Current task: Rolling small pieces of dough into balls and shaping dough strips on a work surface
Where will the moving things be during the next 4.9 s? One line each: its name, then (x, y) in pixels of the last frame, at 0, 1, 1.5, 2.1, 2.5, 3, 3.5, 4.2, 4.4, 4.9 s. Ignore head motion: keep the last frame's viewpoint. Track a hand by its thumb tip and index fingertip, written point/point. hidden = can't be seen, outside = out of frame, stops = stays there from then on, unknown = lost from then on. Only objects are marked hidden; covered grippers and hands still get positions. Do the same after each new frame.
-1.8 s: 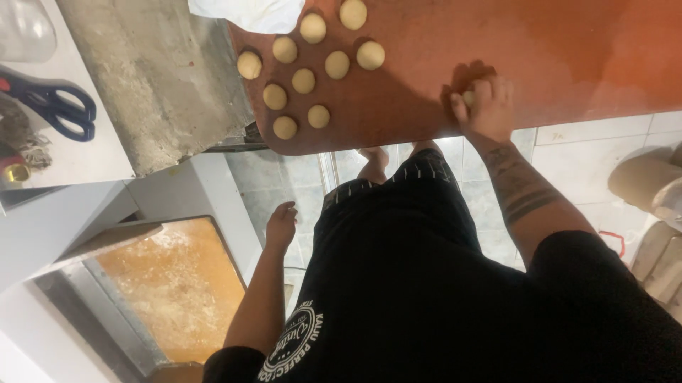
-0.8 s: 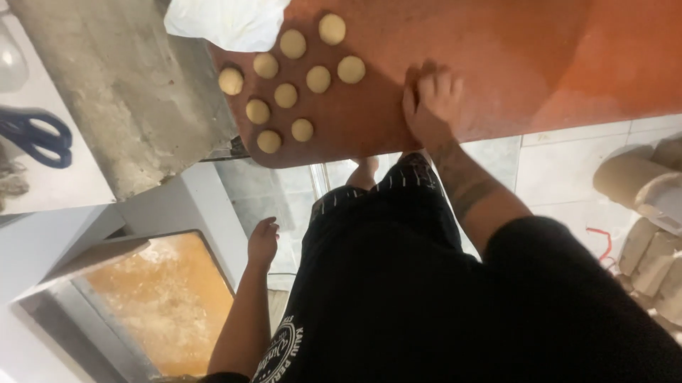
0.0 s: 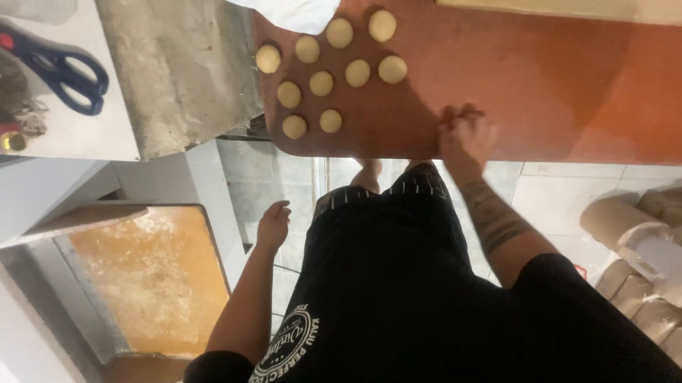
round dough ball: hidden hidden (458, 114) (459, 125) (460, 131) (462, 136) (369, 122) stops
left hand: (285, 210)/(286, 203) (277, 213)/(279, 207) (278, 210)/(281, 203) (275, 216)/(277, 209) (278, 212)/(281, 203) (276, 215)/(278, 206) (279, 216)/(281, 208) (306, 199)/(307, 195) (358, 191)/(351, 200) (492, 27)/outside
right hand: (447, 121)/(461, 120) (455, 116)/(465, 108) (436, 103)/(454, 97) (435, 116)/(461, 108) (512, 88)/(523, 81) (447, 146)/(465, 123) (356, 132)/(364, 112) (454, 145)/(468, 126) (524, 139)/(540, 125) outside

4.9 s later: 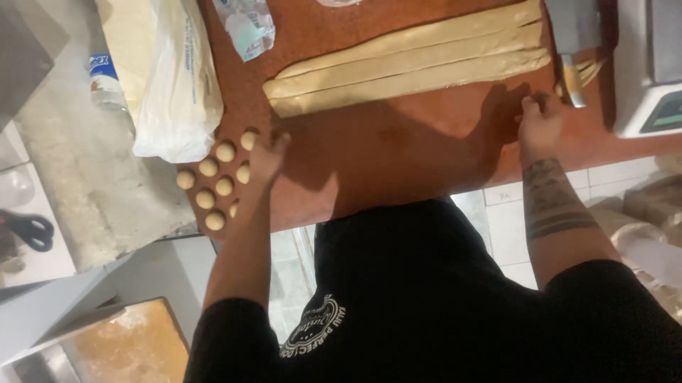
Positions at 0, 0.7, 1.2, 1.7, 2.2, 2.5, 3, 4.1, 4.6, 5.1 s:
long dough strip: (410, 84) (412, 90) (405, 87) (454, 101) (411, 167) (404, 168) (409, 168) (360, 177) (364, 178) (358, 180)
torn dough piece: hidden hidden hidden hidden hidden hidden hidden (483, 157) (505, 133) (505, 133)
left hand: (285, 135)/(268, 114) (288, 100)/(277, 93) (315, 93)/(319, 92) (349, 124)/(370, 102) (300, 197)/(307, 199) (282, 196)/(276, 199) (289, 210)/(269, 207) (481, 159)/(470, 154) (454, 139)/(457, 143) (453, 172)/(446, 167)
right hand: (530, 98)/(530, 95) (514, 59)/(531, 62) (486, 83)/(490, 69) (539, 101)/(545, 84) (510, 145)/(516, 136) (519, 138)/(527, 127) (519, 140)/(527, 132) (494, 127)/(491, 153) (429, 183)/(449, 139) (483, 130)/(471, 119)

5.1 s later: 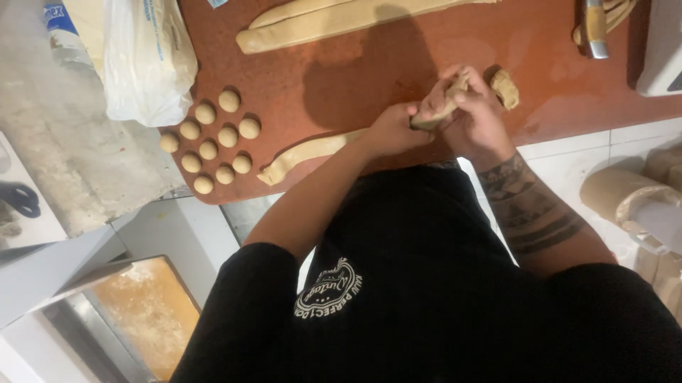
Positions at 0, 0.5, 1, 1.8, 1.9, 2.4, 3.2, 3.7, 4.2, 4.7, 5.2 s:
long dough strip: (341, 141) (322, 147) (333, 145) (295, 155) (297, 153) (329, 115) (275, 151) (297, 153) (327, 127) (315, 147) (315, 121)
torn dough piece: hidden (429, 202) (531, 76) stops
torn dough piece: hidden hidden hidden hidden (368, 163) (439, 93) stops
torn dough piece: hidden hidden hidden hidden hidden hidden hidden (313, 192) (398, 109) stops
left hand: (433, 137)/(424, 130) (388, 109)/(384, 115) (414, 124)/(407, 89) (375, 140)/(377, 138) (367, 138)/(367, 136) (355, 127)/(357, 129) (351, 159)/(350, 145) (357, 139)/(358, 138) (337, 126)/(349, 117) (329, 166)/(335, 151) (322, 142)/(321, 140)
right hand: (453, 93)/(442, 78) (422, 213)/(422, 217) (390, 141)/(400, 120) (349, 151)/(354, 169) (342, 159)/(349, 174) (368, 123)/(389, 100) (338, 131)/(333, 124) (299, 192)/(299, 201) (321, 153)/(343, 121) (311, 140)/(314, 116) (249, 186)/(249, 197)

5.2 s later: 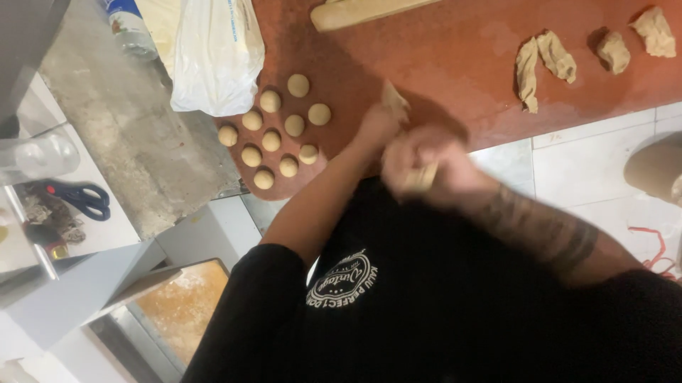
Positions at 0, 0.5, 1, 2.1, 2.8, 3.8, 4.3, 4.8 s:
long dough strip: (394, 103) (398, 117) (425, 126) (412, 128) (417, 137) (444, 132) (415, 128) (520, 82)
torn dough piece: (420, 178) (503, 71) stops
torn dough piece: hidden hidden hidden hidden hidden hidden (465, 196) (511, 20)
left hand: (403, 125)/(400, 123) (421, 123)/(414, 105) (433, 149)/(438, 144) (415, 123)/(425, 113) (435, 148)/(432, 142) (454, 156)/(447, 119) (439, 126)/(432, 129) (543, 100)/(521, 84)
right hand: (421, 159)/(405, 175) (388, 153)/(407, 112) (441, 107)/(449, 73) (401, 166)/(418, 124) (420, 177)/(427, 163) (467, 126)/(466, 88) (499, 155)/(487, 147) (503, 113)/(514, 107)

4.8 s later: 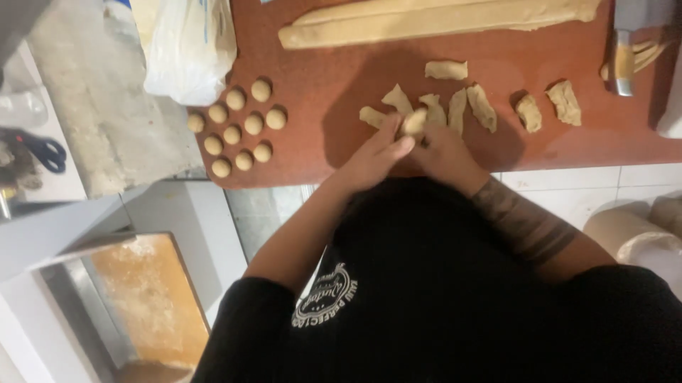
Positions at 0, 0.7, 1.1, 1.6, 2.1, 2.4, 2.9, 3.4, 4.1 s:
long dough strip: (413, 122) (451, 125) (393, 116) (461, 116) (471, 123) (452, 119) (425, 114) hidden hidden
torn dough piece: hidden hidden (435, 201) (519, 66) stops
torn dough piece: hidden hidden hidden hidden hidden (467, 152) (566, 55) stops
left hand: (414, 140)/(413, 124) (462, 149)/(455, 149) (404, 114)/(402, 124) (449, 107)/(441, 81) (482, 148)/(469, 155) (449, 144)/(446, 149) (445, 118)/(434, 122) (451, 107)/(459, 106) (384, 145)/(383, 166)
right hand: (402, 146)/(417, 143) (460, 119)/(459, 96) (444, 216)/(443, 189) (444, 136)/(451, 113) (472, 121)/(474, 92) (477, 164)/(472, 168) (495, 106)/(509, 75) (661, 43)/outside (509, 134)/(513, 124)

